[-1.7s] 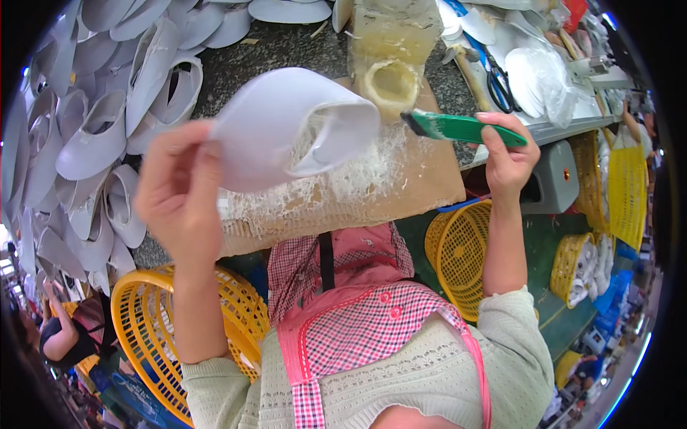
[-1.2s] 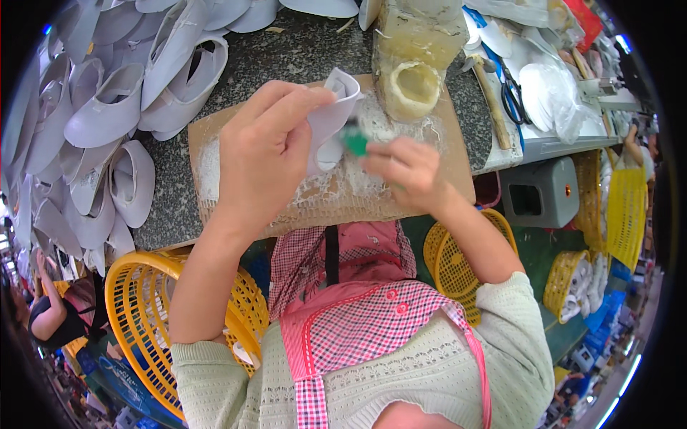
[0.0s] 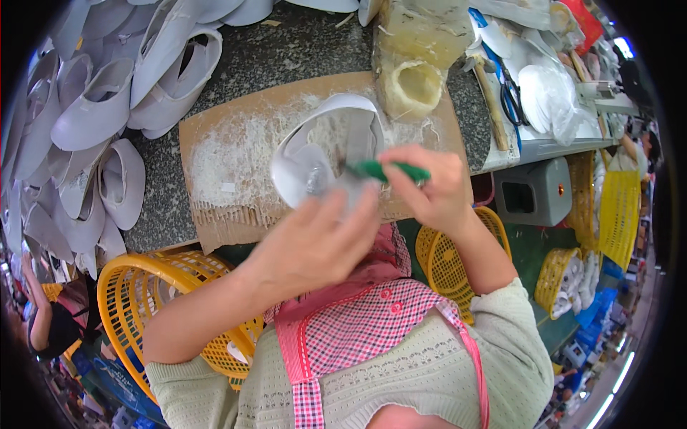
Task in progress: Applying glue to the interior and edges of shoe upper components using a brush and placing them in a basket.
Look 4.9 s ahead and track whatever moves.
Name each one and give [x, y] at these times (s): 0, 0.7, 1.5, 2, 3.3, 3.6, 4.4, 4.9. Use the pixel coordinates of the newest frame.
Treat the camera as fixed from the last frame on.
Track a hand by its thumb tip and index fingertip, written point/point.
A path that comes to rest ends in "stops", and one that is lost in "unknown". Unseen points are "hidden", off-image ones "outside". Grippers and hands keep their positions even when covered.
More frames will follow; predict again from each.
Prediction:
green glue brush: [381, 171] [313, 185] [334, 205] [419, 195] [433, 143] [381, 123] [418, 132] [414, 145]
white shoe upper: [325, 153] [306, 170] [311, 172] [312, 164] hidden hidden hidden hidden
left hand: [347, 237]/[359, 213] [295, 236]/[300, 218] [293, 235]/[300, 219] [292, 217]/[299, 205] [261, 46]/[264, 41] [241, 231]/[236, 206] [206, 306]/[202, 304] [177, 319]/[175, 321]
right hand: [390, 166]/[388, 159] [341, 195]/[330, 191] [362, 205]/[350, 208] [439, 178]/[433, 166] [461, 136]/[453, 129] [393, 136]/[390, 115] [457, 129]/[443, 112] [450, 143]/[438, 123]

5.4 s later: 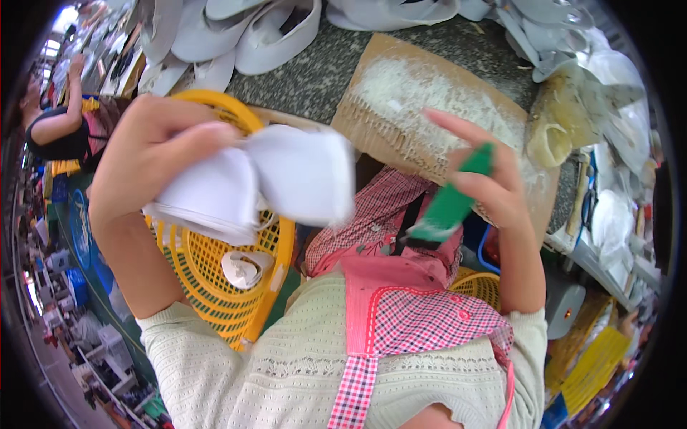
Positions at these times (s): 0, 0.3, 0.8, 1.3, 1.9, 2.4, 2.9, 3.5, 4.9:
green glue brush: [451, 201] [451, 233] [527, 179] [486, 202] [587, 174] [585, 180] [527, 128] [549, 181] [586, 169]
white shoe upper with tab: [304, 175] [375, 177] [459, 107] [525, 146] [550, 125] [477, 132] [467, 134] [471, 137] [475, 126]
white shoe upper: [206, 196] [259, 139] [227, 184] hidden hidden hidden hidden hidden hidden
left hand: [233, 131]/[216, 154] [323, 72]/[287, 98] [161, 148]/[151, 141] [546, 142]/[546, 113] [473, 107]/[514, 119] [439, 153]/[455, 144] [426, 139]/[440, 141] [442, 152]/[446, 146] [431, 129]/[454, 133]
right hand: [461, 185]/[435, 121] [431, 213]/[411, 203] [544, 133]/[523, 114] [500, 176]/[491, 152] [594, 176]/[597, 167] [585, 191]/[589, 182] [527, 144]/[526, 133] [556, 187]/[559, 178] [605, 192]/[608, 178]

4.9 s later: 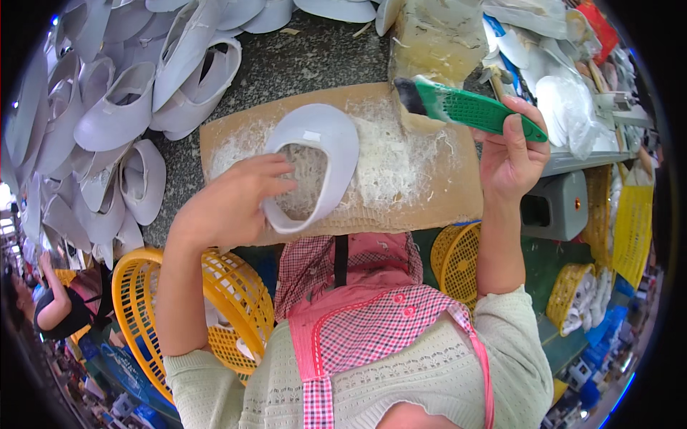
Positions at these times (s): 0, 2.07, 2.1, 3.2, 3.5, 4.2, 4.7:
green glue brush: [470, 110] [483, 121] [501, 116] [385, 206] [416, 185] [381, 219] [366, 180]
white shoe upper with tab: [311, 163] [304, 149] [308, 150] [338, 141] [322, 152] [300, 158] [292, 152]
left hand: [268, 207]/[294, 188] [306, 209]/[314, 182] [306, 217]/[323, 190] [284, 75]/[346, 96] [282, 157]/[279, 142] [257, 203]/[252, 198] [252, 204]/[248, 198]
right hand: [514, 121]/[509, 97] [510, 118]/[507, 108] [520, 120]/[518, 111] [403, 202]/[402, 194] [431, 188]/[433, 177] [399, 230]/[395, 224] [382, 188]/[375, 180]

